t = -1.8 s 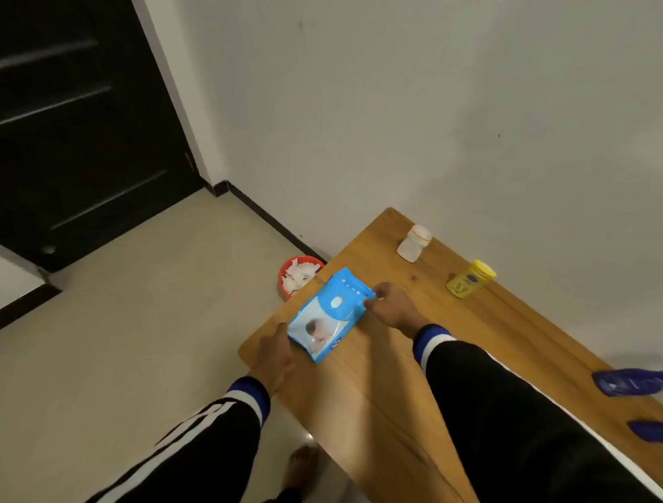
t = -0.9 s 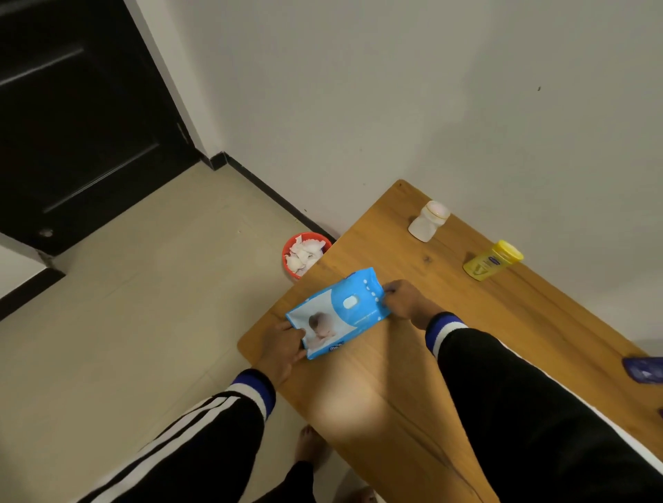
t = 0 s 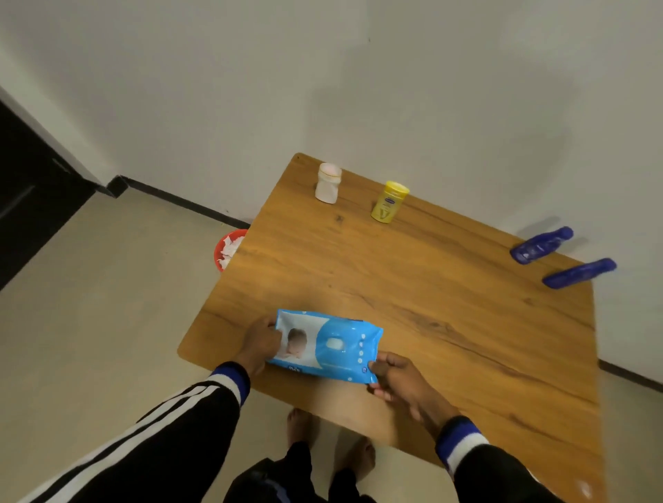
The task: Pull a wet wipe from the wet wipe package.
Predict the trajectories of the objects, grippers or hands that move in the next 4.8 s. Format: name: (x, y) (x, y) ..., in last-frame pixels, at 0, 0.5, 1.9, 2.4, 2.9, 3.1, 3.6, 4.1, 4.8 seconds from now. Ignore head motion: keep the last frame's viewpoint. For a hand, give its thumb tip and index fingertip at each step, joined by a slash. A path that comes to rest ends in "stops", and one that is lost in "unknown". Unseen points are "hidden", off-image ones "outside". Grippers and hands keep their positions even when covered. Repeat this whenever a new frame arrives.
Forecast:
blue wet wipe package: (324, 345) (377, 374) (371, 372) (373, 373) (376, 374) (376, 371) (381, 370) (388, 385) (388, 385)
white wet wipe: hidden hidden hidden hidden hidden hidden (384, 354) (402, 349) (402, 348)
left hand: (275, 337)/(288, 328) (336, 359)/(340, 349) (331, 365)/(335, 345) (337, 366)/(341, 347) (336, 371)/(338, 347) (337, 371)/(334, 345) (350, 357)/(340, 325) (378, 349)/(388, 332) (396, 320)/(407, 317)
right hand: (369, 366)/(364, 363) (420, 405)/(411, 395) (380, 375)/(381, 368) (386, 382)/(387, 364) (384, 363)/(384, 359) (387, 358)/(386, 358) (395, 340)/(393, 344) (424, 327)/(418, 329) (402, 358)/(394, 342)

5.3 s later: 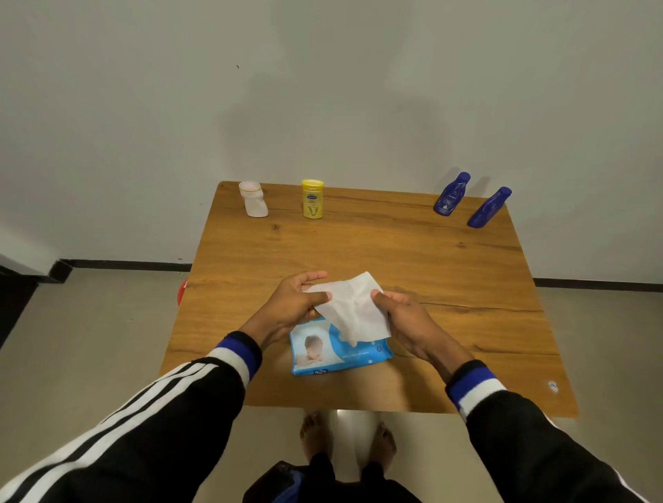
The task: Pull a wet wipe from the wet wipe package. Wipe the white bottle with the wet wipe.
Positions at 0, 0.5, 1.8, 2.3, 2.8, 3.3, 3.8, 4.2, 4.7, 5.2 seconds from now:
blue wet wipe package: (338, 347) (338, 347) (339, 342) (340, 345) (311, 341) (217, 339) (208, 343) (206, 344) (210, 337) (210, 337)
white wet wipe: (353, 307) (373, 296) (405, 312) (412, 316) (377, 310) (334, 305) (330, 305) (348, 307) (357, 284) (332, 259)
left hand: (331, 296)/(330, 276) (335, 285)/(354, 268) (309, 339)/(290, 325) (328, 329)/(328, 318) (294, 333)/(297, 332) (202, 335)/(205, 335) (194, 343)/(194, 338) (195, 322)/(182, 312) (218, 252)/(207, 241) (240, 197)/(228, 182)
right hand: (372, 294)/(360, 304) (413, 266)/(364, 282) (455, 275)/(398, 282) (460, 278)/(407, 287) (415, 267)/(369, 283) (369, 257)/(325, 277) (365, 256)/(321, 276) (385, 262)/(343, 279) (394, 239)/(348, 257) (365, 216)/(326, 236)

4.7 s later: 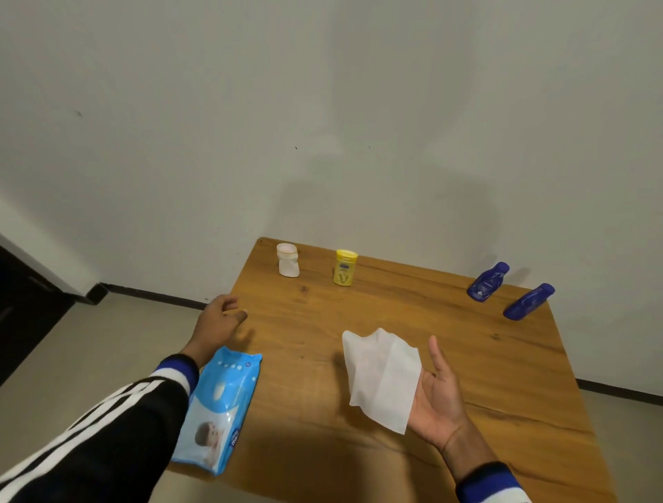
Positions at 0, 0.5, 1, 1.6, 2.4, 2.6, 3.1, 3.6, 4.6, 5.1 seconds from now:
white wet wipe: (382, 376) (359, 343) (346, 328) (382, 348) (412, 348) (369, 360) (349, 349) (355, 348) (330, 322) (429, 355)
white bottle: (288, 260) (288, 260) (288, 257) (313, 286) (394, 321) (387, 318) (366, 312) (342, 305) (345, 299) (345, 311)
left hand: (246, 314)/(238, 300) (277, 259)/(268, 242) (283, 257)/(288, 243) (302, 273)/(304, 267) (382, 349)/(389, 340) (364, 334)/(377, 329) (352, 318)/(366, 312) (336, 294)/(350, 290) (332, 291)/(347, 291) (328, 277)/(342, 271)
right hand: (427, 335)/(376, 344) (398, 304)/(355, 316) (384, 291)/(346, 305) (423, 314)/(379, 323) (396, 380)/(381, 346) (366, 398)/(365, 336) (349, 324)/(355, 316) (365, 338)/(359, 347) (345, 370)/(322, 335) (455, 350)/(432, 329)

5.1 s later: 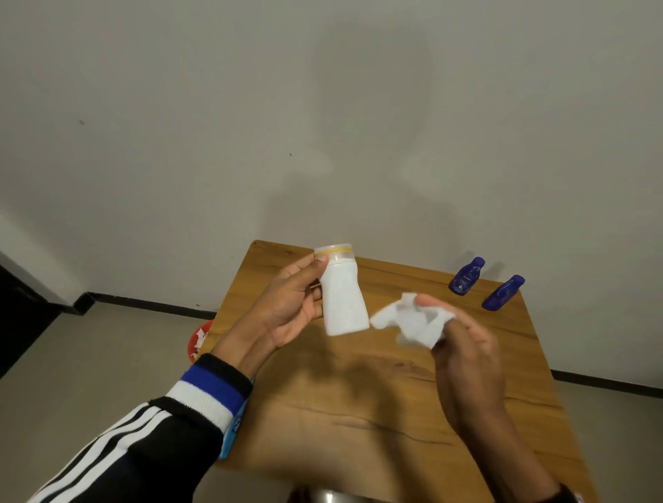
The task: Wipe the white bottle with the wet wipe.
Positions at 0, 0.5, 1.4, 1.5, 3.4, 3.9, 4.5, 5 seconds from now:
white wet wipe: (414, 319) (340, 308) (400, 320) (410, 317) (296, 306) (307, 244) (314, 260) (334, 284)
white bottle: (342, 291) (335, 286) (311, 284) (312, 283) hidden hidden (329, 315) (328, 322)
left hand: (327, 260)/(338, 257) (322, 267)/(337, 266) (295, 232)/(332, 255) (290, 230)/(335, 251) unknown
right hand: (435, 314)/(416, 298) (363, 331)/(353, 303) (415, 318)/(410, 304) (428, 312)/(423, 300) (293, 367)/(303, 304) (291, 293)/(311, 237) (339, 264)/(331, 244) (356, 277)/(342, 256)

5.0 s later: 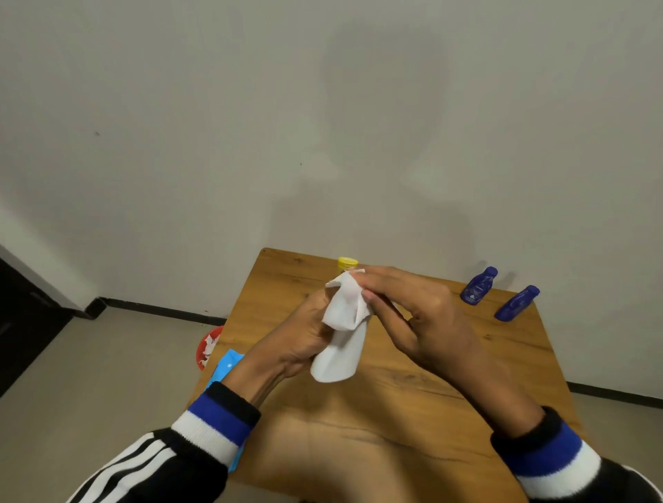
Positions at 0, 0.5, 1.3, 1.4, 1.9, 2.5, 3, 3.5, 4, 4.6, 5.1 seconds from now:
white wet wipe: (347, 301) (426, 259) (407, 267) (370, 271) (351, 317) (362, 329) (388, 308) (378, 269) (321, 312) (324, 285) (342, 242)
white bottle: (341, 340) (336, 316) (342, 310) (348, 309) (336, 283) (341, 291) (366, 314) (363, 325) (325, 270) (322, 276) (329, 301)
left hand: (368, 310)/(372, 306) (338, 279)/(369, 286) (331, 254)/(367, 275) (335, 246)/(366, 262) (313, 228)/(342, 255) (320, 239)/(341, 270) (351, 261)/(364, 248) (380, 261)/(405, 280) (296, 228)/(337, 258) (301, 226)/(340, 247) (329, 240)/(360, 248)
right hand: (369, 294)/(355, 273) (431, 260)/(426, 244) (409, 268)/(403, 251) (384, 268)/(378, 253) (370, 325)/(364, 306) (370, 313)/(366, 302) (382, 290)/(378, 278) (382, 282)/(380, 262) (319, 357)/(314, 325) (300, 341)/(331, 279) (304, 310)/(339, 239)

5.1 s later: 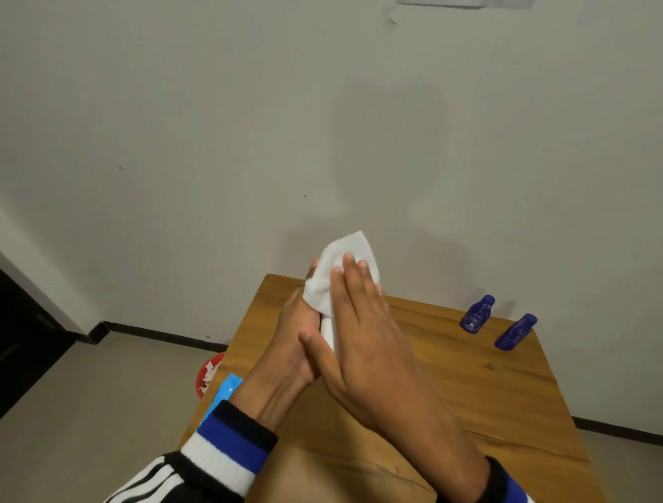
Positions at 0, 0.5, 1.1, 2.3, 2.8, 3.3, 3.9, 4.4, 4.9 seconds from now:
white wet wipe: (340, 268) (331, 276) (351, 256) (337, 391) (389, 378) (382, 368) (371, 352) (363, 347) (360, 344)
white bottle: (328, 322) (324, 334) (343, 337) (343, 324) (283, 295) (278, 280) (282, 285) stops
left hand: (329, 266)/(357, 274) (315, 287)/(309, 268) (344, 265)/(371, 281) (338, 259)/(327, 298) (286, 255)/(287, 260) (277, 271)/(275, 262) (280, 281)/(281, 272) stops
right hand: (305, 328)/(338, 265) (289, 340)/(317, 280) (362, 262)/(353, 289) (364, 336)/(339, 329) (410, 348)/(386, 340) (396, 341)/(381, 340) (392, 337)/(375, 341) (380, 337)/(361, 340) (376, 333)/(358, 338)

